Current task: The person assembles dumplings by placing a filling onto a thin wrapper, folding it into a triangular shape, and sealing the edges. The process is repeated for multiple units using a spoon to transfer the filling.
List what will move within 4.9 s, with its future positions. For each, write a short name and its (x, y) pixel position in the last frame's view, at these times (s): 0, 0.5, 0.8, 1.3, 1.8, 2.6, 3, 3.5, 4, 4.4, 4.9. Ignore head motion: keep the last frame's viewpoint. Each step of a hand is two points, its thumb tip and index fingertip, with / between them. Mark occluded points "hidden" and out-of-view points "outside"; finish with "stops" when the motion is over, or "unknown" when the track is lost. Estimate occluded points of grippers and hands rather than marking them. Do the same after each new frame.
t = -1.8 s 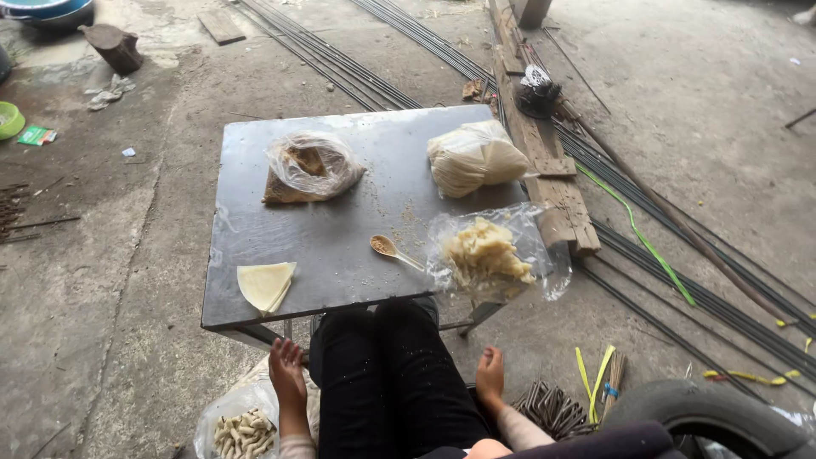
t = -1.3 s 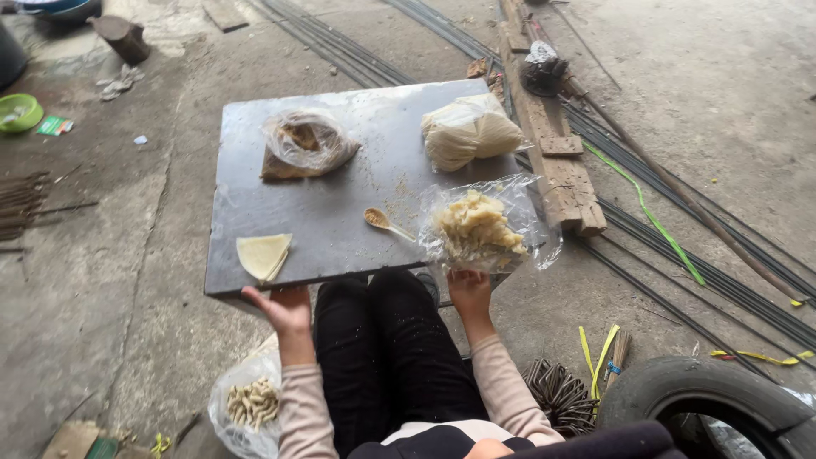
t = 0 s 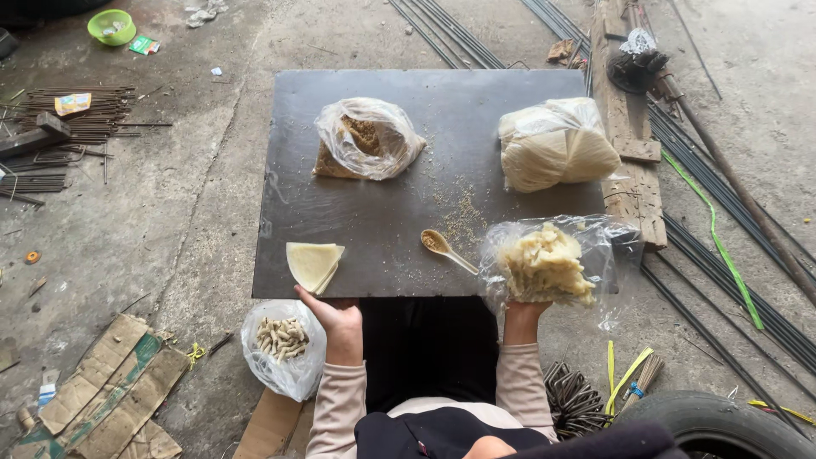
thin triangular wrapper: hidden hidden hidden hidden hidden (346, 240) (375, 186) (392, 216) stops
thin triangular wrapper: hidden hidden hidden hidden hidden hidden hidden hidden (326, 256) (366, 263) (399, 232)
left hand: (295, 289)/(310, 267) (294, 284)/(315, 262) (297, 281)/(319, 258) (305, 289)/(325, 275) (306, 280)/(300, 286) (354, 247)/(361, 241) (340, 274)/(329, 253) (317, 289)/(312, 282) (338, 263)/(331, 258) (363, 276)/(356, 263) (389, 242)/(385, 237)
right hand: (572, 272)/(550, 238) (569, 271)/(546, 238) (562, 269)/(537, 243) (542, 276)/(530, 263) (493, 312)/(494, 316) (352, 257)/(354, 236) (385, 200)/(389, 199) (421, 214)/(418, 211) (361, 278)/(352, 245) (380, 258)/(380, 248) (417, 232)/(419, 227)

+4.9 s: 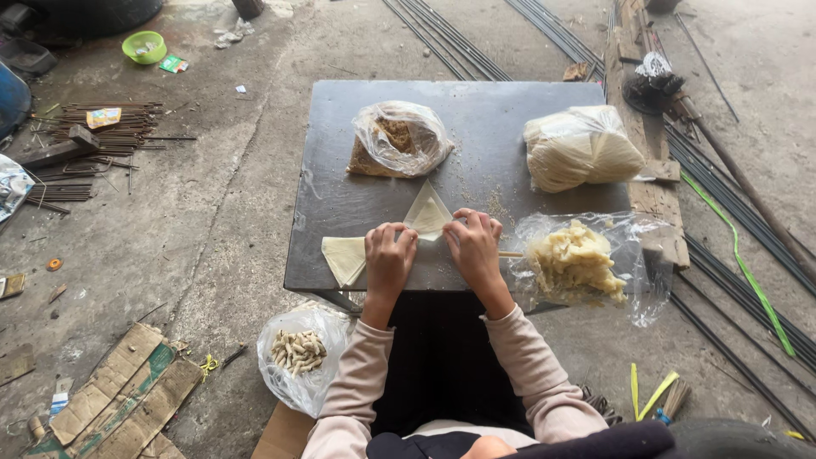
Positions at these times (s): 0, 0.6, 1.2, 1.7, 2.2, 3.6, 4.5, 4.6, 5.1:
white soup spoon: (506, 254) (476, 259) (480, 247) (490, 243) stops
thin triangular wrapper: hidden hidden (343, 256) (384, 264) (416, 249) (431, 252) stops
thin triangular wrapper: hidden hidden hidden hidden hidden (350, 251) (347, 249) (330, 229) (407, 248)
left hand: (416, 238)/(413, 233) (374, 271)/(367, 255) (338, 280)/(333, 274) (384, 254)/(380, 249) (409, 252)/(403, 243) (356, 274)/(348, 268) (335, 239)/(326, 240) (313, 227)/(308, 230) (414, 267)/(415, 261)
right hand: (444, 231)/(446, 226) (480, 262)/(481, 234) (481, 253)/(487, 231) (459, 264)/(456, 250) (428, 251)/(428, 242) (479, 274)/(476, 263) (362, 289)/(350, 267) (362, 288)/(350, 270) (446, 289)/(438, 277)

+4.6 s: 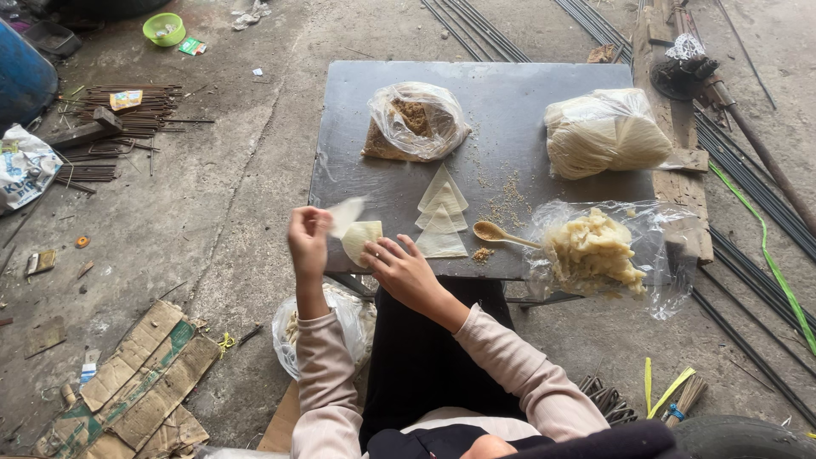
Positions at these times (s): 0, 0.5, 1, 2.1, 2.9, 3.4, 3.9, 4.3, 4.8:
thin triangular wrapper: (343, 214) (421, 233) (440, 242) (460, 240) (460, 253) stops
left hand: (326, 212)/(321, 215) (426, 253)/(427, 247) (441, 259)/(439, 251) (464, 265)/(468, 259) (537, 259)/(547, 238) (545, 251)/(551, 235) (548, 256)/(554, 239) (488, 251)/(495, 236) (439, 277)/(436, 271)
right hand: (374, 274)/(363, 255) (458, 275)/(450, 264) (503, 287)/(501, 275) (537, 271)/(538, 263) (583, 280)/(573, 251) (596, 279)/(582, 257) (581, 274)/(568, 265) (540, 266)/(519, 243) (484, 248)/(454, 230)

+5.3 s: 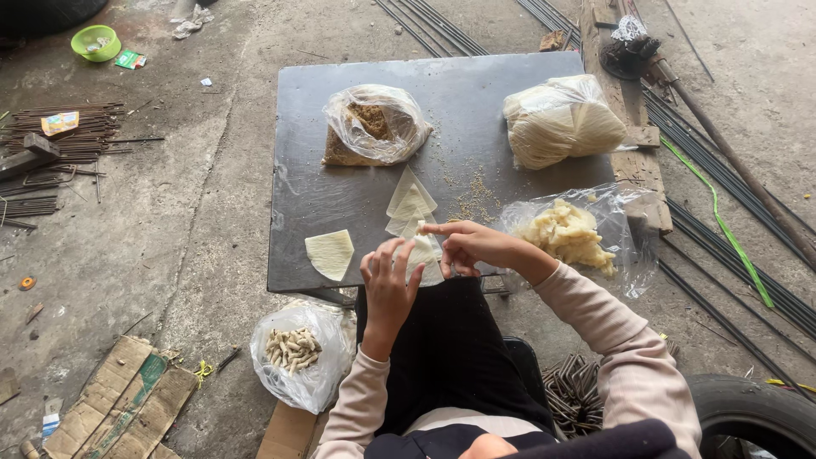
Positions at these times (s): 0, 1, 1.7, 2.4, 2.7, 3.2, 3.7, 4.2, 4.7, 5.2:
left hand: (424, 265)/(412, 245) (425, 271)/(414, 258) (428, 262)/(396, 224) (433, 268)/(396, 226) (433, 267)/(396, 226) (434, 268)/(397, 227) (431, 266)/(398, 228) (414, 229)/(400, 203) stops
right hand: (451, 244)/(422, 226) (451, 240)/(422, 238) (465, 222)/(431, 198) (443, 244)/(407, 219) (445, 241)/(407, 210) (451, 205)/(417, 202) (454, 191)/(423, 175) (447, 225)/(407, 193) (446, 183)/(408, 160) (465, 206)/(467, 203)

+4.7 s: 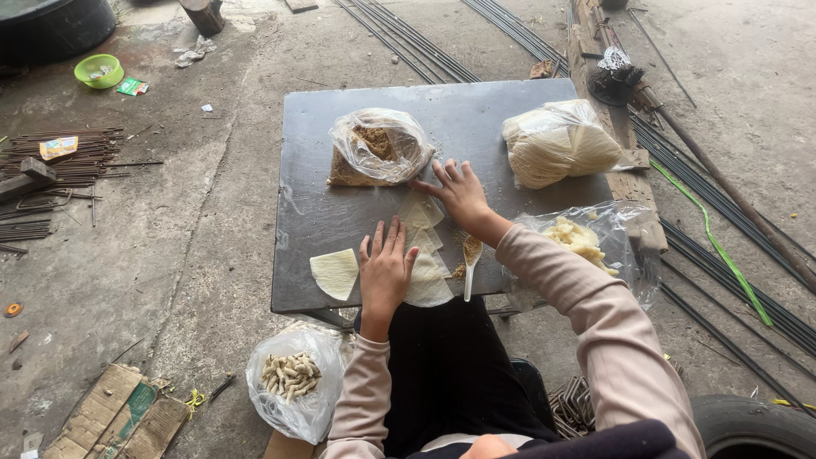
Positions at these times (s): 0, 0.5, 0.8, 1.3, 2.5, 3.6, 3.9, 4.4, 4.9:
white soup spoon: (471, 264) (471, 264) (477, 264) (500, 260) (494, 272) (492, 278) (491, 279) (471, 273) (433, 284)
left hand: (417, 248)/(402, 224) (416, 248)/(404, 225) (435, 269)/(433, 253) (459, 281)/(452, 260) (469, 266)/(469, 255) (472, 294)/(461, 267) (472, 298)/(463, 273) (425, 306)/(417, 284) (415, 297)/(411, 292)
right hand: (448, 202)/(411, 180) (468, 223)/(469, 221) (451, 298)/(468, 269) (505, 283)/(501, 270) (507, 297)/(496, 281) (521, 261)/(502, 265) (521, 268)/(501, 270) (500, 277)/(485, 270) (456, 301)/(442, 288)

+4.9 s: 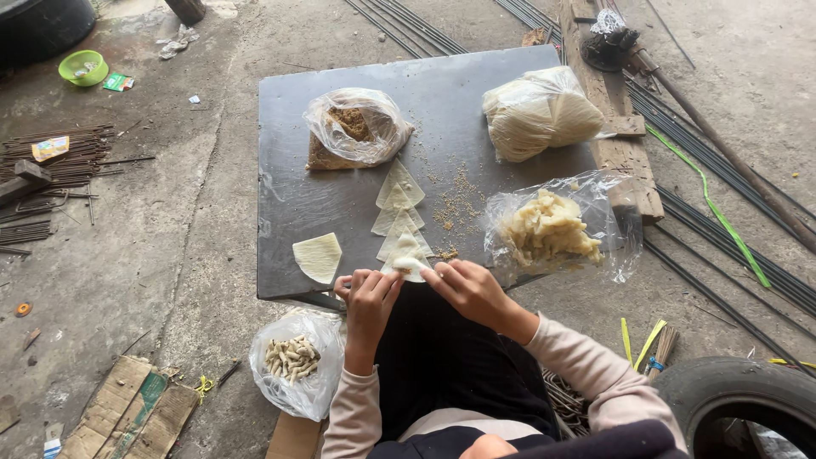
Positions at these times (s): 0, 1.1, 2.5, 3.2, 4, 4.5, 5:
white soup spoon: (414, 265) (380, 127) (425, 251) (453, 223) stops
left hand: (403, 281)/(398, 276) (408, 284)/(403, 280) (403, 280)/(398, 277) (405, 281)/(401, 267) (402, 278)/(400, 270) (401, 261)/(398, 255) (397, 257)/(395, 249)
right hand: (442, 283)/(427, 270) (416, 115)/(399, 113) (463, 251)/(449, 246) (465, 245)/(479, 209) (410, 283)/(409, 264) (406, 255)/(405, 251) (404, 258)/(403, 252)

